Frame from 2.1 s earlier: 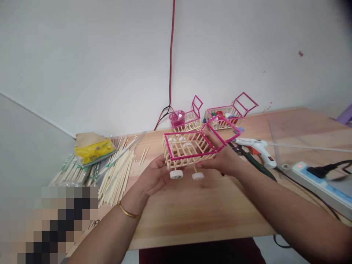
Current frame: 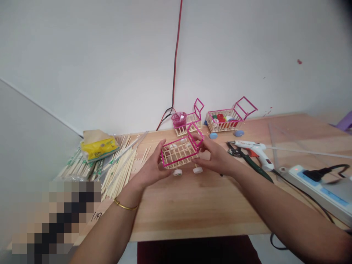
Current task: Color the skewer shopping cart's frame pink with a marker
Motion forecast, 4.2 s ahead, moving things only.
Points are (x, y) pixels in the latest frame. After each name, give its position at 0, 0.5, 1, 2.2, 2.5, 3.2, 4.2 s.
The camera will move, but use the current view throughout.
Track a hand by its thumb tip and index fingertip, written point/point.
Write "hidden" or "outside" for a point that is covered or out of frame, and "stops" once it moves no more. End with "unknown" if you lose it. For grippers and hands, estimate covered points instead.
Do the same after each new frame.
left hand: (175, 171)/(165, 140) (175, 171)/(160, 137) (176, 171)/(158, 135) (171, 165)/(172, 161) (170, 161)/(171, 163) (174, 166)/(172, 156) (172, 164)/(169, 160)
right hand: (193, 159)/(190, 135) (194, 163)/(190, 136) (194, 163)/(190, 142) (194, 165)/(191, 136) (193, 165)/(191, 137) stops

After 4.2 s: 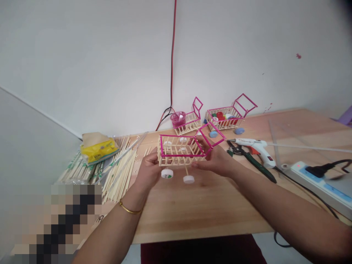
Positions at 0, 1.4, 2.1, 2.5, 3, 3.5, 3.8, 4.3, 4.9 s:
skewer shopping cart with pink rim and white wheels: (180, 151) (180, 150) (181, 149) (181, 149) (182, 147) (181, 149) (182, 150) (187, 152) (176, 139)
short bamboo skewer piece: hidden hidden hidden hidden (161, 153) (159, 157) (161, 158) (162, 160) (164, 163)
right hand: (192, 166)/(188, 141) (192, 166)/(188, 140) (193, 164)/(190, 137) (193, 163)/(190, 136) (192, 161)/(191, 136) (195, 158)/(191, 134) (197, 151)/(194, 135) (200, 144)/(200, 138) (205, 167)/(206, 169)

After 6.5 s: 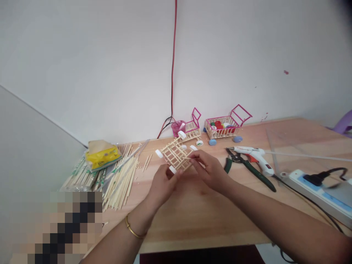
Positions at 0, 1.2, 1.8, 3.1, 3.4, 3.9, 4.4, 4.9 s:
left hand: (182, 171)/(177, 170) (180, 174)/(181, 169) (180, 174)/(181, 167) (182, 176)/(183, 168) (182, 176)/(183, 166) stops
right hand: (192, 161)/(189, 160) (188, 168)/(189, 169) (188, 170)/(189, 169) (188, 168)/(187, 164) (187, 168)/(187, 165) (185, 169)/(186, 164) (188, 170)/(189, 164) (188, 168)/(189, 163)

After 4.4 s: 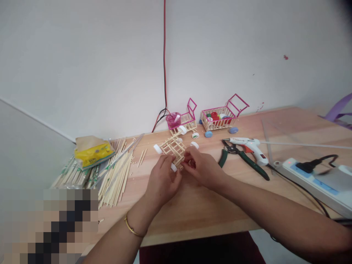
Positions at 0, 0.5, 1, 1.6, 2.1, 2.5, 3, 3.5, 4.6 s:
left hand: (177, 170)/(178, 159) (177, 169)/(179, 157) (178, 169)/(180, 157) (177, 169)/(180, 158) (178, 170)/(181, 157) (178, 169)/(181, 157) (181, 171)/(177, 156) (178, 171)/(171, 162) (174, 167)/(170, 157)
right hand: (184, 163)/(184, 158) (183, 162)/(185, 157) (182, 164)/(183, 158) (184, 163)/(184, 157) (184, 163)/(182, 159) (183, 164)/(182, 158) (189, 160)/(191, 154) (206, 133)/(208, 133) (193, 141)/(191, 142)

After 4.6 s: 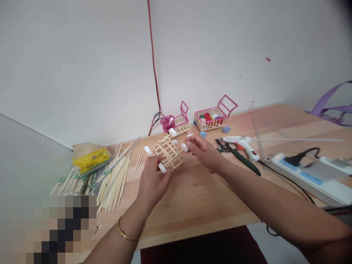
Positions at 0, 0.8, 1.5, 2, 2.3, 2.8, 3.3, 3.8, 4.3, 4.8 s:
right hand: (186, 143)/(185, 143) (181, 150)/(180, 145) (181, 152)/(183, 148) (180, 153)/(183, 149) (181, 153)/(183, 149) (181, 153)/(183, 149) (194, 134)/(195, 133) (213, 132)/(215, 131) (237, 145)/(247, 144) (240, 144)/(247, 139)

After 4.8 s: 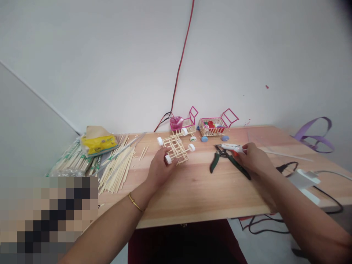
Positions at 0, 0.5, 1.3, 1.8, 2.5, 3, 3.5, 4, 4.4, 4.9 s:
white hot glue gun: (237, 149) (239, 146) (213, 132) (195, 139) (190, 145) (188, 147) (186, 149) (182, 147) (177, 149) (171, 149)
right hand: (236, 151)/(243, 148) (237, 149)/(244, 145) (210, 141)/(207, 144) (196, 148)/(196, 152) (190, 151)/(197, 158) (189, 153)/(191, 154) (190, 155)/(191, 152) (186, 154)/(190, 154) (182, 155)/(188, 156) (179, 152)/(188, 154)

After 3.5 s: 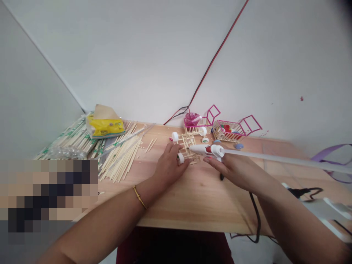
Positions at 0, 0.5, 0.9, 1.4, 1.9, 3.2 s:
white hot glue gun: (208, 150) (206, 147) (202, 148) (198, 146) (197, 145) (212, 144)
right hand: (208, 157)/(206, 154) (204, 156)/(206, 156) (200, 156)/(204, 158) (197, 152)/(206, 156) (196, 152)/(201, 153) (207, 152)/(212, 157)

